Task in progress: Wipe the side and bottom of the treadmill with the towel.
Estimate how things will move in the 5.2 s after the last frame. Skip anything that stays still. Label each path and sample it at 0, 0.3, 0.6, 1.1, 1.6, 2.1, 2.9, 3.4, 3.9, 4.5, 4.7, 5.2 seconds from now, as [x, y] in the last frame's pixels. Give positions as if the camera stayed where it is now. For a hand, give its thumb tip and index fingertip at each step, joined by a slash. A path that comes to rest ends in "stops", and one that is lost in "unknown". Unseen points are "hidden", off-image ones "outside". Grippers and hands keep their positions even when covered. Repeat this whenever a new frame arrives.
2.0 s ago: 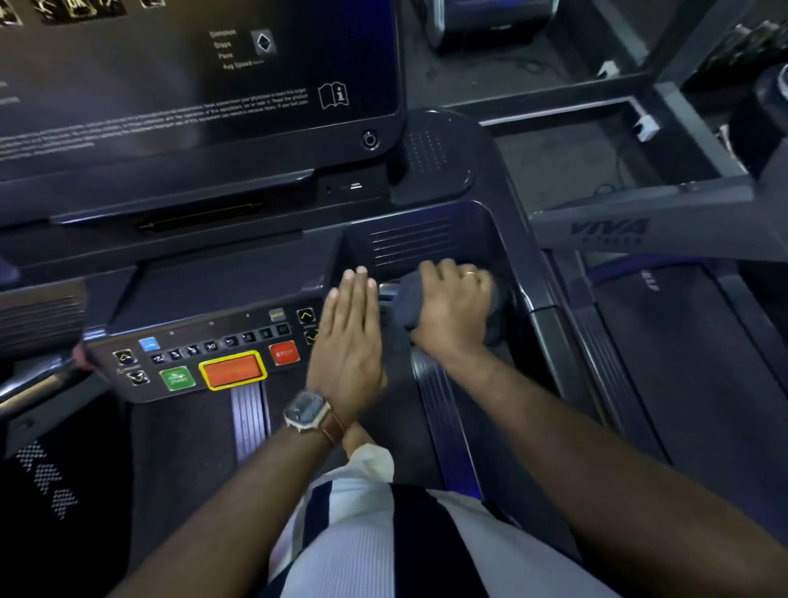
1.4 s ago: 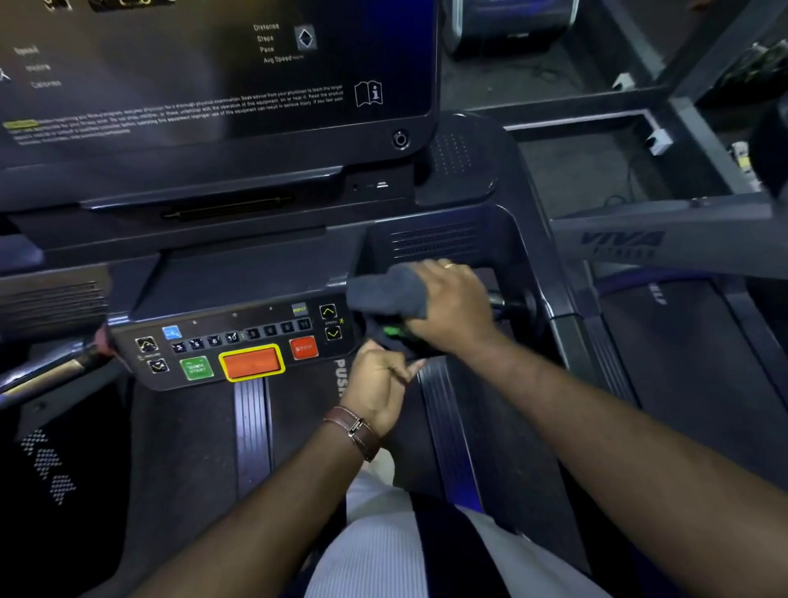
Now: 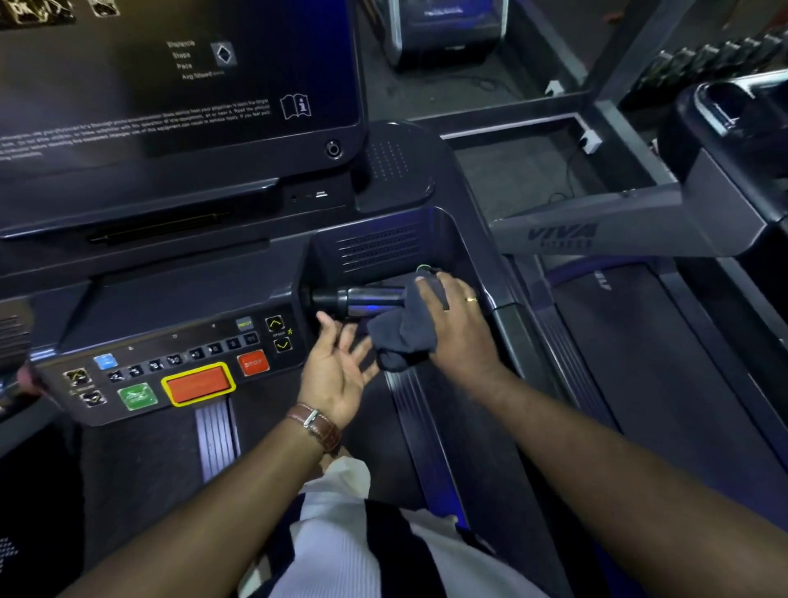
grey and green towel: [406, 325] [387, 322] [312, 323] [340, 313] [344, 317] [383, 312] [387, 322] [206, 574] outside outside outside outside
left hand: [326, 309]/[366, 307] [323, 314]/[363, 313] [302, 338]/[343, 325] [275, 390]/[331, 370] [317, 338]/[350, 319] [317, 349]/[350, 338] [350, 370]/[344, 346] [119, 590]/outside outside outside outside outside
right hand: [441, 318]/[436, 276] [410, 324]/[414, 275] [320, 334]/[299, 282] [349, 306]/[346, 267] [330, 297]/[347, 276] [408, 341]/[398, 283] [410, 339]/[397, 309] [236, 485]/[203, 497] outside outside outside outside

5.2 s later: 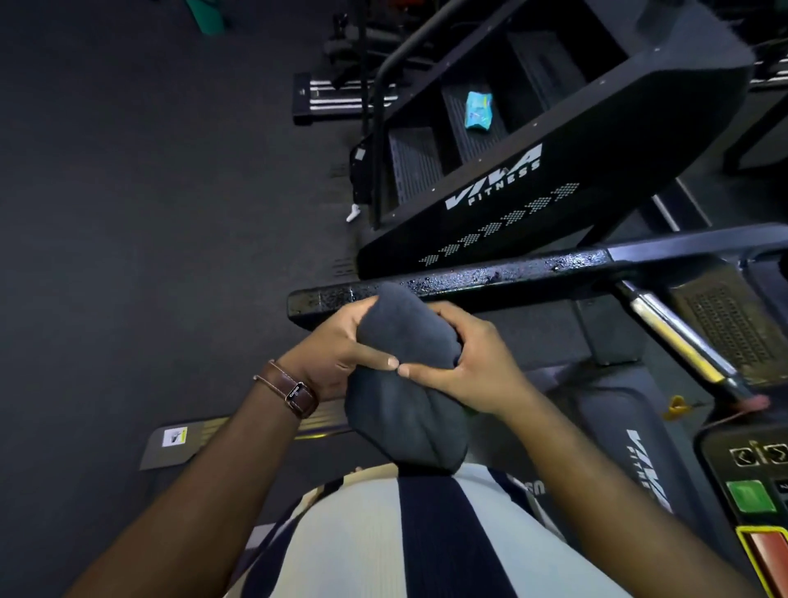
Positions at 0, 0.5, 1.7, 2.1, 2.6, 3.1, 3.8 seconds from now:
grey and green towel: [406, 370] [363, 287] [362, 287] [357, 292] [339, 271] [334, 313] [335, 298]
left hand: [400, 366]/[415, 324] [295, 313]/[294, 297] [294, 313]/[294, 297] [296, 312]/[294, 301] [254, 321]/[301, 310] [249, 327]/[300, 300] [243, 325]/[304, 313]
right hand: [399, 379]/[408, 331] [332, 317]/[350, 303] [337, 286]/[325, 291] [341, 286]/[316, 287] [332, 324]/[297, 322] [389, 336]/[366, 330] [369, 349]/[329, 350]

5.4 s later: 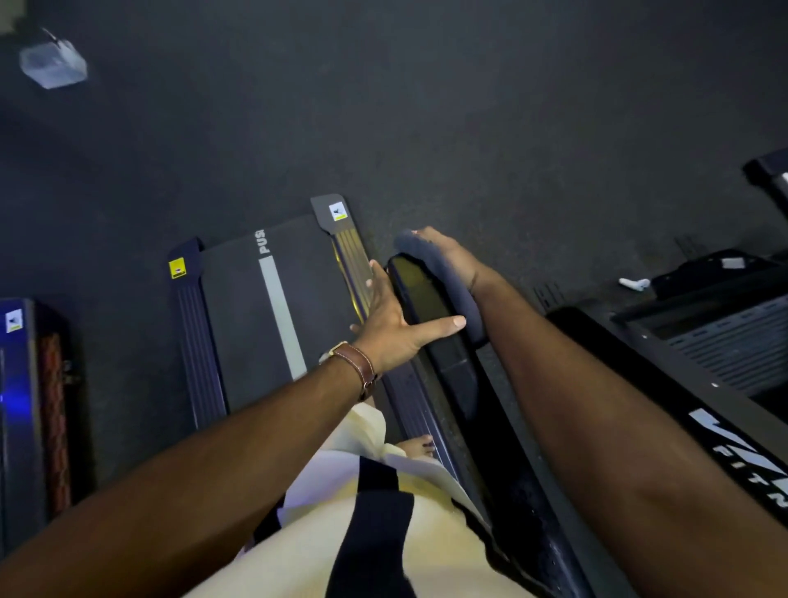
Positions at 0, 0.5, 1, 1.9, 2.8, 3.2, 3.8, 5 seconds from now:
grey and green towel: hidden hidden [513, 379] [521, 395] [504, 421] [511, 448] [484, 409] [433, 408]
left hand: [466, 317]/[375, 258] [461, 319]/[383, 259] [457, 313]/[419, 274] [444, 301]/[413, 290] [445, 300]/[426, 275] [440, 300]/[420, 273] [432, 306]/[442, 300] [500, 391]/[503, 402]

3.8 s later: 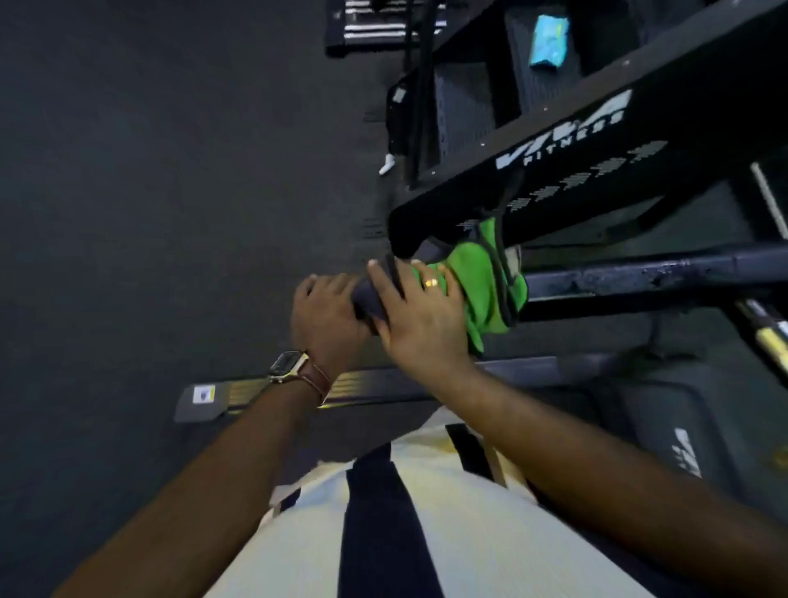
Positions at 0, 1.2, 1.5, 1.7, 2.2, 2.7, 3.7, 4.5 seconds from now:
grey and green towel: [465, 284] [455, 321] [452, 314] [521, 322] [534, 302] [558, 303] [587, 308] [588, 222]
left hand: [366, 298]/[363, 289] [455, 266]/[462, 272] [461, 280]/[466, 286] [478, 277]/[466, 299] [519, 274]/[500, 300] [558, 279]/[525, 288] [535, 208]/[522, 246] [546, 239]/[528, 184]
right hand: [387, 311]/[382, 270] [462, 288]/[515, 289] [476, 286]/[518, 287] [530, 306]/[559, 313] [550, 302]/[587, 301] [555, 304]/[566, 299] [522, 262]/[534, 253] [535, 231]/[544, 252]

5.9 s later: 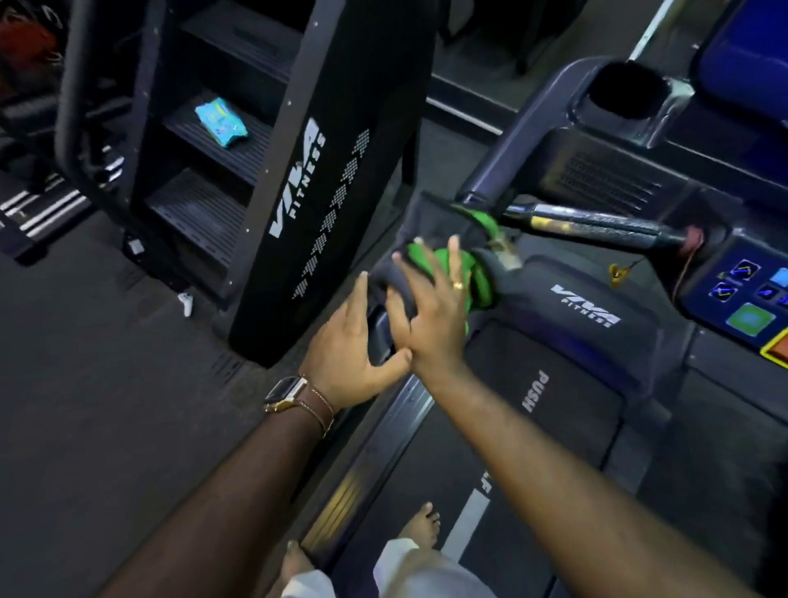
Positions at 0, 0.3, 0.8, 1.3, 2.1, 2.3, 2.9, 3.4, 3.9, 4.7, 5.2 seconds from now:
grey and green towel: [441, 253] [461, 253] [460, 251] [505, 213] [501, 153] [528, 125] [521, 156] [527, 153] [678, 123] [617, 222] [673, 265]
left hand: [412, 346]/[363, 269] [415, 312]/[388, 304] [418, 273]/[408, 288] [425, 257]/[435, 276] [440, 215]/[449, 214] [434, 188]/[443, 212] [462, 174]/[447, 207] [485, 170]/[460, 196] [509, 149]/[503, 159] [545, 240]/[513, 195] [630, 270]/[624, 229]
right hand: [401, 284]/[400, 256] [434, 261]/[466, 224] [463, 243]/[487, 224] [433, 215]/[441, 197] [429, 192]/[441, 198] [452, 178]/[466, 178] [491, 162]/[534, 141] [522, 169]/[529, 136] [741, 65]/[709, 70] [696, 200]/outside [735, 177]/[767, 148]

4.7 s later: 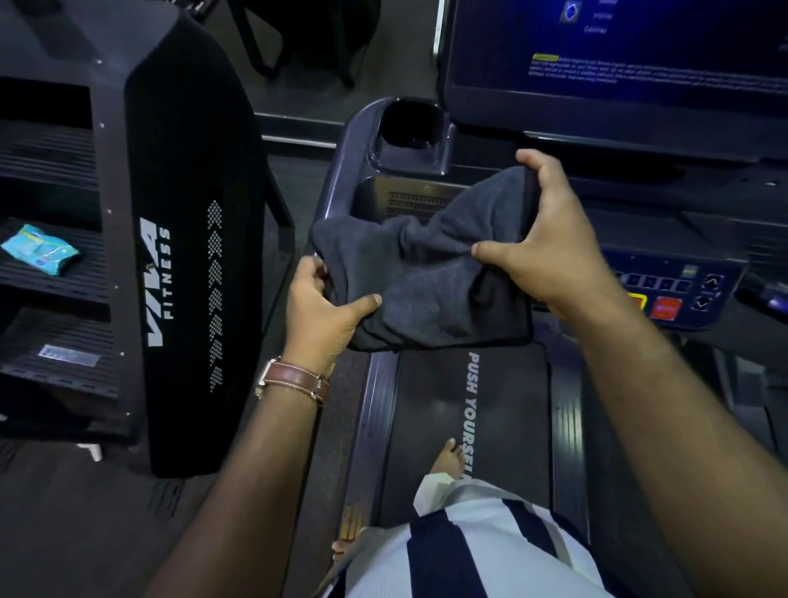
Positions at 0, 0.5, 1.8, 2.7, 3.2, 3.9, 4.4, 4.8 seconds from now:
grey and green towel: [428, 271] [477, 301] [464, 331] [497, 297] [435, 317] [460, 248] [450, 254] [457, 259]
left hand: [382, 302]/[341, 269] [454, 309]/[439, 273] [365, 311]/[351, 238] [406, 364]/[442, 340] [436, 308]/[437, 265] [379, 260]/[381, 243] [353, 287]/[366, 252] [345, 282]/[355, 241]
right hand: [472, 243]/[517, 154] [480, 230]/[490, 204] [549, 353]/[538, 280] [566, 213]/[551, 202] [454, 391]/[457, 362] [434, 294]/[450, 227] [446, 274]/[439, 261] [454, 272]/[450, 256]

